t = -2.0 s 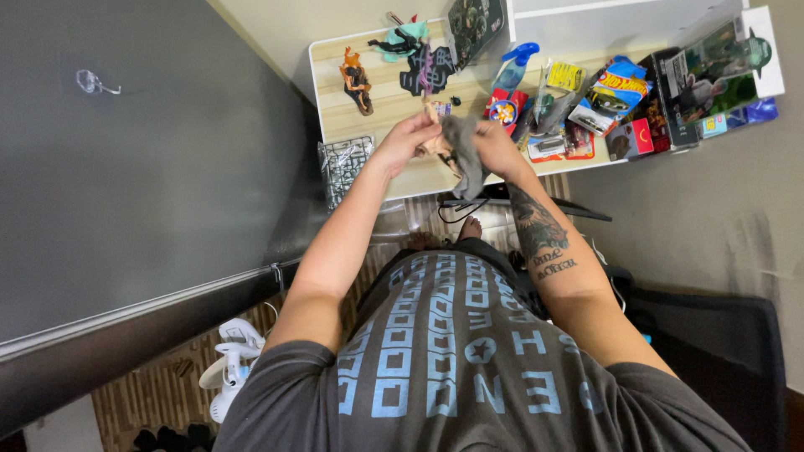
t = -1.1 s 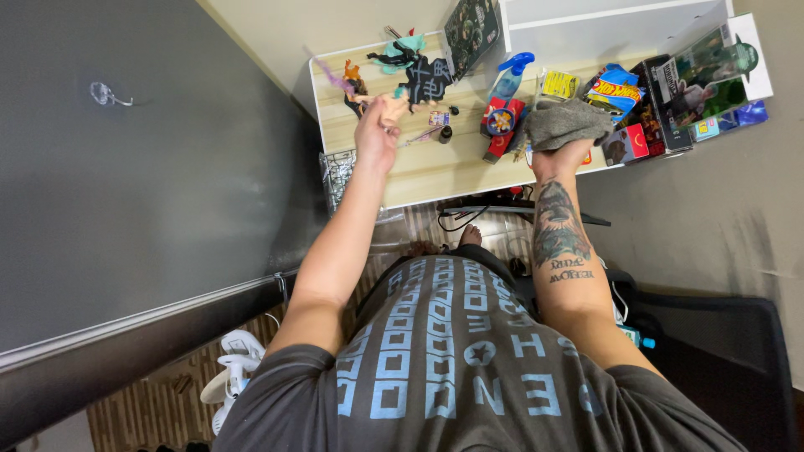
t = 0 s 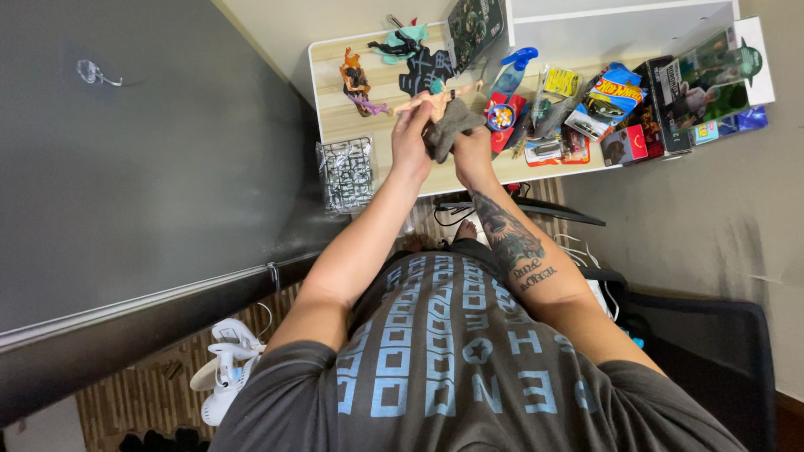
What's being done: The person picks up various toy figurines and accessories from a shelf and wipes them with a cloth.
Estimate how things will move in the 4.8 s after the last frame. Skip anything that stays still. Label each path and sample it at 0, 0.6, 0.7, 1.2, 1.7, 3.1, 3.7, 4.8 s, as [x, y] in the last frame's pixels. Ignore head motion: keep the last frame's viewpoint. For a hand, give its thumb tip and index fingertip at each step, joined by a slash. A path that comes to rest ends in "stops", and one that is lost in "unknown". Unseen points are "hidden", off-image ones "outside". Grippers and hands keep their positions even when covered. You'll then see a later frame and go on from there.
gray cleaning cloth: [450, 128] [459, 155] [457, 154] [465, 132] [447, 140] [459, 151] [461, 155] [452, 159]
shirtless figurine torso with swords: [433, 103] [415, 98] [418, 100] [422, 114] [424, 126] [427, 136] [419, 128] [415, 136]
left hand: [424, 106]/[426, 95] [404, 101]/[415, 94] [409, 105]/[416, 97] [409, 116]/[421, 104] [430, 136]/[437, 131] [430, 150]/[433, 120] [426, 137]/[431, 128] [424, 140]/[417, 130]
right hand: [445, 123]/[442, 116] [464, 142]/[456, 146] [459, 143]/[452, 144] [464, 137]/[464, 118] [450, 143]/[448, 130] [480, 120]/[466, 116] [474, 134]/[456, 133] [461, 150]/[455, 149]

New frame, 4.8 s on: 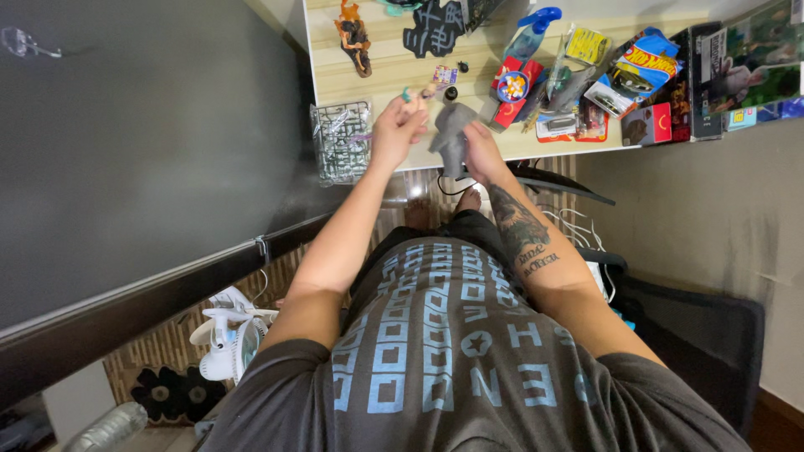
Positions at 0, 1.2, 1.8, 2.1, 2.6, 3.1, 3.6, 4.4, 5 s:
gray cleaning cloth: [452, 136] [467, 137] [455, 161] stops
shirtless figurine torso with swords: [413, 107] [426, 115] [429, 146] [428, 150] [430, 132] [468, 155] [489, 203] [437, 167] [525, 189]
left hand: [422, 113]/[416, 100] [424, 112]/[422, 108] [428, 140]/[429, 140] [427, 144]/[429, 144] [435, 139]/[428, 123] [473, 171]/[463, 141] [493, 218]/[484, 188] [447, 179]/[428, 154] [527, 206]/[525, 177]
right hand: [464, 124]/[457, 123] [470, 133]/[468, 126] [465, 118]/[456, 120] [469, 118]/[461, 122] [477, 135]/[470, 129] [514, 188]/[511, 177] [539, 254]/[537, 243] [502, 188]/[507, 172] [568, 239]/[575, 227]

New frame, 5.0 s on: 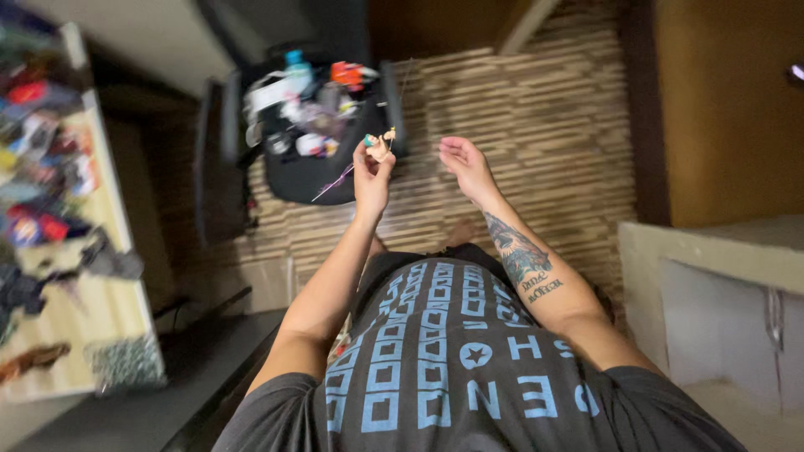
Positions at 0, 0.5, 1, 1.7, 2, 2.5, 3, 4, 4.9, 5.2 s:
shirtless figurine torso with swords: [378, 148] [482, 131] [558, 104] [611, 99] [606, 96] [526, 139] [520, 287] [473, 392] [292, 256] [271, 222]
left hand: [391, 158]/[372, 140] [481, 146]/[471, 120] [550, 122]/[546, 91] [601, 120]/[590, 95] [596, 118]/[583, 94] [529, 153]/[500, 136] [526, 288]/[500, 272] [480, 382]/[452, 375] [303, 250]/[292, 244] [286, 220]/[268, 218]
right hand: [444, 153]/[444, 139] [550, 163]/[557, 154] [593, 168]/[607, 165] [614, 141]/[638, 133] [594, 144]/[620, 131] [552, 165]/[556, 147] [583, 277]/[584, 254] [546, 340]/[535, 315] [360, 202]/[356, 187] [329, 180]/[323, 162]

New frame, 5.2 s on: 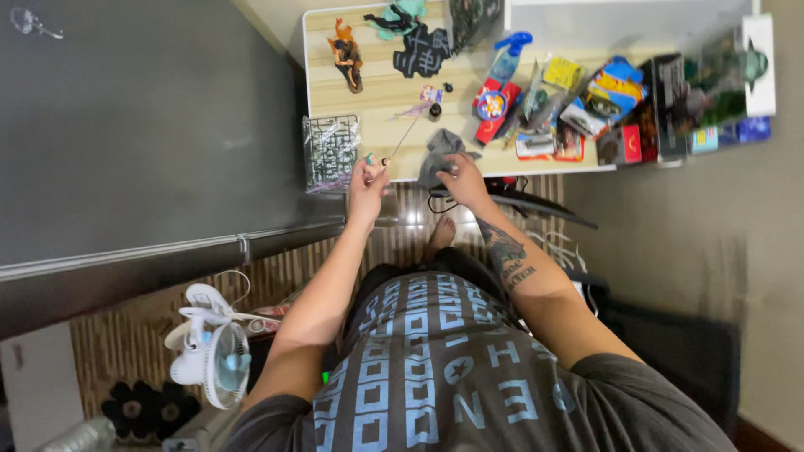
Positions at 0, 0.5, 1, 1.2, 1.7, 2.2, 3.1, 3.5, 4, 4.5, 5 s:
gray cleaning cloth: [441, 153] [438, 162] [435, 150] [419, 149] [457, 171] [473, 164] [449, 89] [452, 82] [460, 81] [467, 23] [454, 46]
shirtless figurine torso with swords: [376, 167] [384, 147] [386, 130] [396, 119] [401, 155] [414, 147] stops
green robed figurine legs: [397, 19] [397, 19] [397, 19] [397, 19] [397, 19] [397, 19] [397, 19] [397, 19] [398, 7] [433, 33] [432, 67]
left hand: [384, 174]/[371, 159] [393, 153]/[383, 144] [386, 130]/[385, 133] [404, 127]/[398, 124] [409, 160]/[402, 148] [413, 152]/[410, 136] [423, 60]/[414, 51] [407, 42]/[410, 8] [400, 18]/[401, 5] [436, 42]/[428, 34] [431, 73]/[424, 58]
right hand: [439, 175]/[446, 158] [446, 165]/[451, 135] [445, 138]/[451, 138] [421, 137]/[423, 126] [469, 160]/[471, 152] [487, 156]/[489, 149] [464, 68]/[464, 61] [467, 63]/[465, 55] [477, 65]/[474, 56] [456, 34]/[453, 35] [464, 37]/[462, 25]

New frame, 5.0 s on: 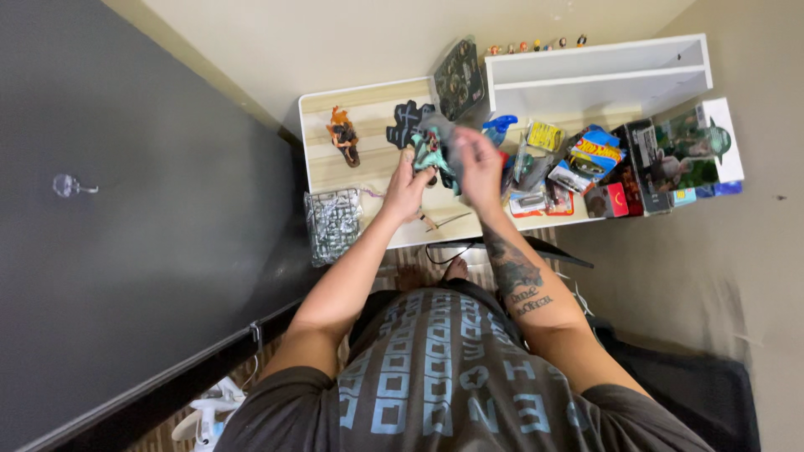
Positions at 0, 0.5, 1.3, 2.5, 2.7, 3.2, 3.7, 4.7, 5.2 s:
gray cleaning cloth: [448, 141] [440, 158] [455, 155] [444, 203] [448, 185] [420, 200] [438, 194] [431, 188] [431, 192]
green robed figurine legs: [428, 153] [426, 172] [417, 184] [415, 196] [405, 193] [403, 173] [411, 175] [428, 164] [434, 158]
left hand: [431, 168]/[423, 153] [435, 191]/[416, 178] [401, 192]/[402, 186] [393, 194]/[400, 187] [374, 189]/[386, 178] [381, 177]/[384, 175] [393, 172]/[387, 160] [409, 179]/[407, 168] [406, 175]/[420, 180]
right hand: [459, 138]/[456, 128] [444, 165]/[446, 150] [487, 151]/[478, 137] [437, 188]/[440, 176] [464, 168]/[461, 157] [407, 230]/[416, 169] [423, 201]/[429, 180] [418, 202]/[419, 183] [428, 196]/[420, 188]

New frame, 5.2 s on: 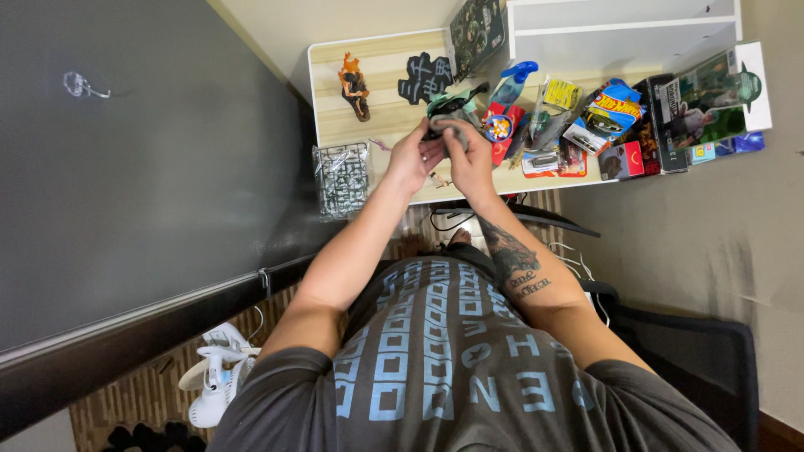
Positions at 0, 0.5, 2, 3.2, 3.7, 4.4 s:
gray cleaning cloth: [452, 129] [488, 118] [489, 150] [523, 104] [517, 104] [496, 152]
green robed figurine legs: [450, 108] [434, 108] [468, 129] [483, 142] [447, 141] [463, 122]
left hand: [423, 121]/[436, 128] [414, 124]/[415, 116] [459, 153]/[463, 127] [470, 155]/[477, 138] [420, 136]/[422, 123] [437, 131]/[444, 119]
right hand: [448, 133]/[441, 126] [527, 105]/[507, 95] [510, 123]/[495, 112] [558, 80]/[528, 69] [565, 81]/[531, 72] [503, 141]/[496, 111]

